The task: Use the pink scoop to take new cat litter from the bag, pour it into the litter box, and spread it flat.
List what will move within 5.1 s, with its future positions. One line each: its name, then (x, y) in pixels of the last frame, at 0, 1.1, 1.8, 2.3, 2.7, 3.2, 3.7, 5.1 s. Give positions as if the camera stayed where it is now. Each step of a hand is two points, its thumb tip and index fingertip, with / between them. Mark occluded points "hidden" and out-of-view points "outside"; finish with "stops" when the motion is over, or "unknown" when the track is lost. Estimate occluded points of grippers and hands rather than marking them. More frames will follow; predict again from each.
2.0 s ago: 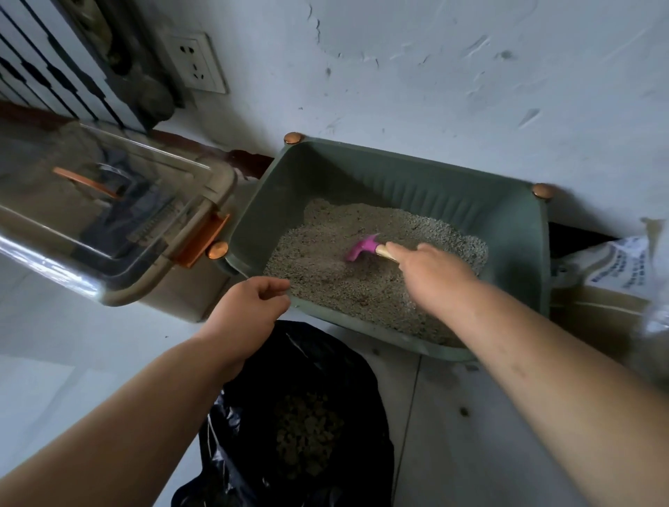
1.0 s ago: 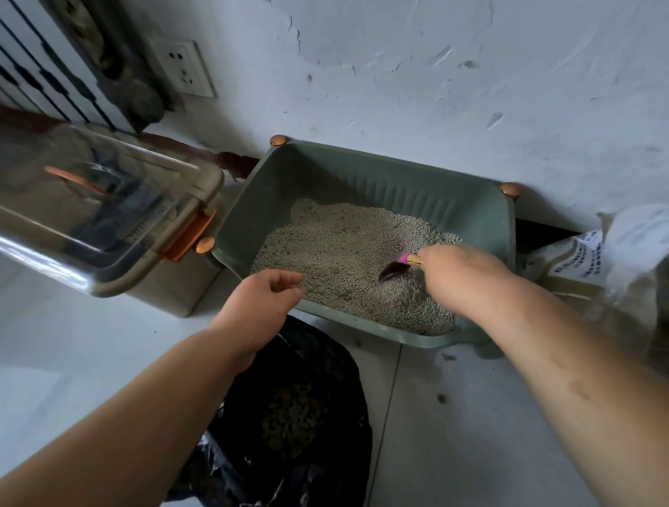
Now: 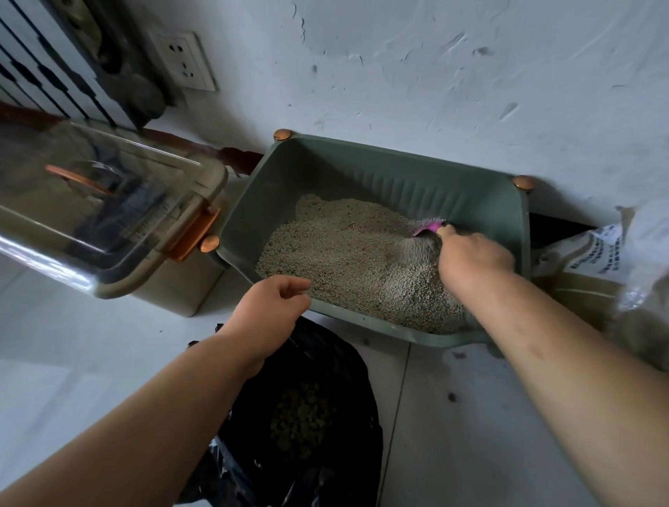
pink scoop with wooden handle: (434, 228) (474, 253) outside outside (629, 342) (588, 324) (667, 351) outside
left hand: (308, 293)/(312, 282) (383, 298)/(386, 282) outside (644, 365)/(653, 316) (631, 390)/(643, 348) (618, 396)/(626, 356) (634, 375)/(636, 331) (541, 311)/(541, 286)
right hand: (464, 257)/(451, 221) (523, 263)/(515, 282) outside outside (661, 379)/(644, 375) (600, 339)/(587, 357) outside outside

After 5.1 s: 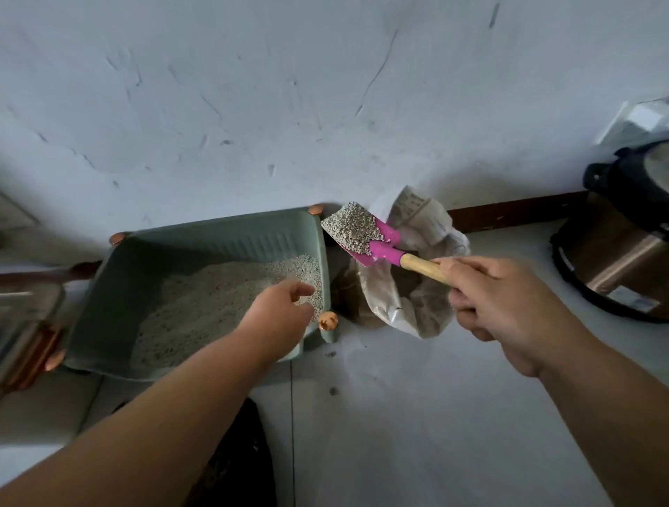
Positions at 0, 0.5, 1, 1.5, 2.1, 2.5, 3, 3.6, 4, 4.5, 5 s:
pink scoop with wooden handle: (382, 249) (240, 296) (182, 303) (216, 325) (218, 309) (220, 310) (209, 320) (262, 285) (262, 272) (280, 282) (380, 239)
left hand: (306, 299)/(310, 282) (178, 374)/(187, 360) (138, 400)/(147, 382) (150, 389)/(157, 374) (154, 391)/(162, 375) (164, 385)/(170, 371) (169, 383)/(176, 367) (184, 369)/(193, 356) (185, 368)/(193, 354) (210, 359)/(218, 344) (281, 331)/(287, 314)
right hand: (444, 260)/(425, 264) (273, 282)/(273, 301) (208, 294)/(210, 308) (240, 302)/(252, 319) (242, 294)/(248, 311) (242, 295)/(259, 307) (243, 312)/(237, 318) (284, 284)/(282, 279) (290, 276)/(288, 269) (314, 283)/(302, 274) (412, 291)/(396, 291)

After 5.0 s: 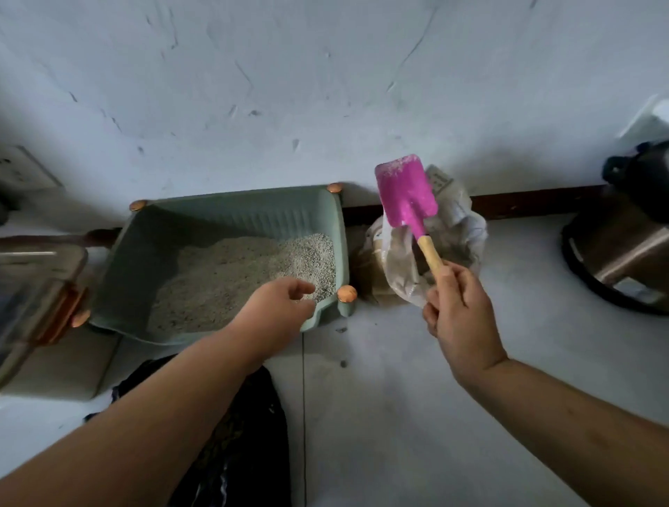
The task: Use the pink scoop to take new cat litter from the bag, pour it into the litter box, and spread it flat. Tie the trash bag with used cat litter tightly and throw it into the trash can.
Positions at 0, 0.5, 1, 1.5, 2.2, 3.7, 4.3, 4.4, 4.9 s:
pink scoop with wooden handle: (413, 213) (436, 268) hidden hidden hidden hidden hidden hidden hidden
black plastic trash bag: (230, 439) (230, 439) (230, 439) (226, 436) (252, 407) (201, 393) (221, 391) (226, 394) (214, 400)
left hand: (310, 298)/(314, 283) (326, 291)/(330, 276) (206, 327)/(211, 316) (106, 393)/(103, 369) (124, 399)/(109, 419) (69, 248)/(58, 234) (170, 349)/(188, 299) (171, 352)/(181, 350) (152, 328)/(153, 344)
right hand: (442, 265)/(424, 266) (448, 279)/(437, 294) (256, 393)/(273, 402) (232, 470)/(210, 477) (264, 320)/(266, 334) (169, 243)/(175, 246) (146, 251)/(129, 299) (163, 265)/(154, 290) (177, 274)/(190, 296)

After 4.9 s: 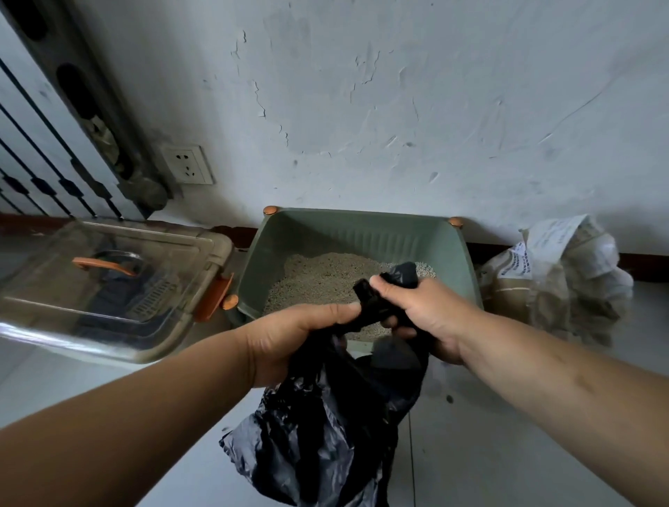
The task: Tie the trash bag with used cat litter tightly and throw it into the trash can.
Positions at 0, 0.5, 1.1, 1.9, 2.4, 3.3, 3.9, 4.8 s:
black plastic trash bag: (329, 408) (321, 412) (308, 417) (312, 430) (317, 434) (361, 439) outside hidden
left hand: (363, 322)/(362, 337) (341, 292)/(358, 328) (301, 297)/(313, 299) (266, 329)/(269, 336) (334, 396)/(327, 389) (345, 412)/(339, 408) outside/(629, 277) unknown
right hand: (368, 277)/(375, 300) (371, 319)/(354, 307) (360, 327)/(347, 331) (419, 350)/(427, 354) (344, 384)/(350, 328) (366, 384)/(371, 380) outside unknown

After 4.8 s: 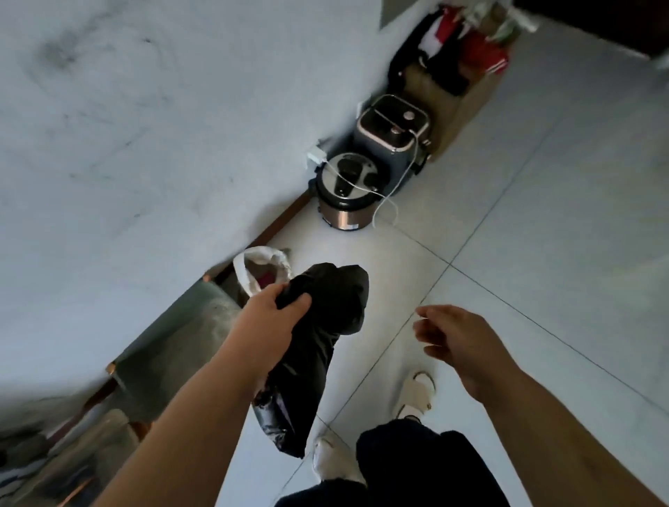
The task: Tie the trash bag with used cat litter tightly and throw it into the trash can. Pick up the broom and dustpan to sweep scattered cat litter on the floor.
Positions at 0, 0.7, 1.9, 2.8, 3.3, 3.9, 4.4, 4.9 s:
black plastic trash bag: (305, 350) (619, 255) outside outside outside outside stops
left hand: (310, 291)/(310, 289) outside outside outside outside outside outside outside
right hand: (430, 312)/(416, 312) outside outside outside outside outside outside outside

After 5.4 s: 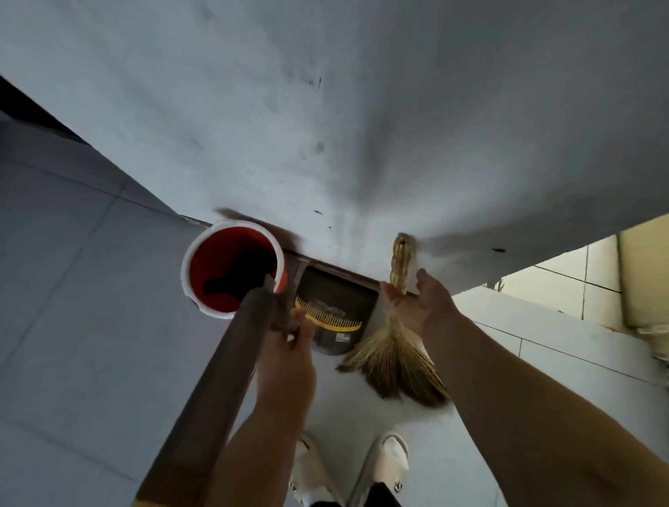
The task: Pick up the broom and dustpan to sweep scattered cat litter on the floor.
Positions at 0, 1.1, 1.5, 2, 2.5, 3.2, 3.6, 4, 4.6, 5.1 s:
long-handled brown dustpan: (330, 312) (317, 347) (262, 417) outside outside outside outside outside outside outside
straw broom: (395, 335) (380, 365) (318, 391) outside outside outside outside outside outside outside
left hand: (310, 313)/(313, 308) (209, 390)/(221, 404) outside unknown
right hand: (413, 267)/(402, 275) (365, 416)/(366, 421) outside outside outside unknown

